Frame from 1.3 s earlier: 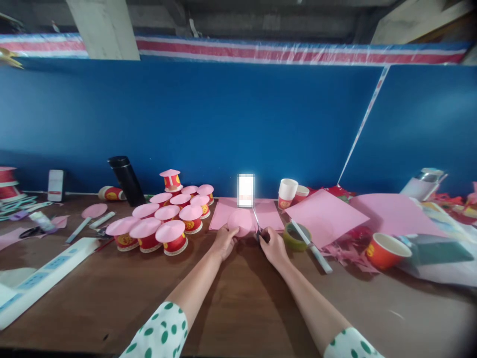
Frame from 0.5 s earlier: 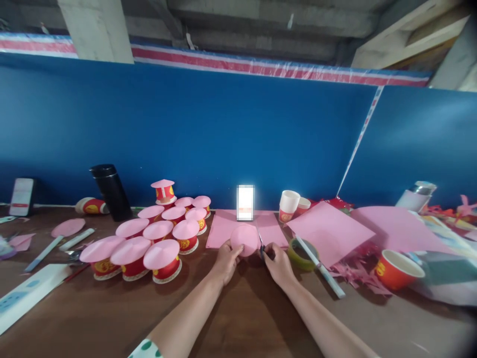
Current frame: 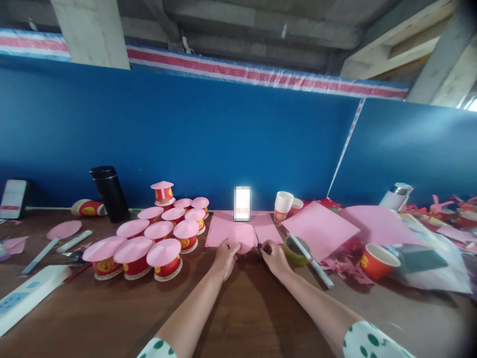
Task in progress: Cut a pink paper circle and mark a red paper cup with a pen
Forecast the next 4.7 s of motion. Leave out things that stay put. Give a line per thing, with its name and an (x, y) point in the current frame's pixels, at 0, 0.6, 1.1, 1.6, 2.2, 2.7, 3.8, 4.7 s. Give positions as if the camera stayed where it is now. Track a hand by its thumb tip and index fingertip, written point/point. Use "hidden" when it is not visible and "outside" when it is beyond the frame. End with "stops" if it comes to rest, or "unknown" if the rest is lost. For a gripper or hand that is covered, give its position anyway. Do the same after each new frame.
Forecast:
right hand: (259, 247)/(262, 252) (261, 247)/(265, 248) (261, 248)/(266, 253) (261, 248)/(266, 251) (261, 248)/(264, 249) (260, 249)/(262, 242) stops

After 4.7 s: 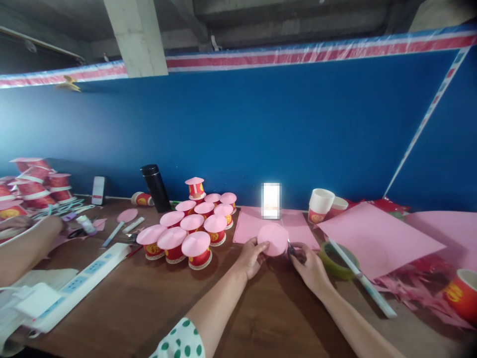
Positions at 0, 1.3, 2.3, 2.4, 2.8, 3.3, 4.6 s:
pink paper circle: (273, 240) (270, 240) (270, 237) stops

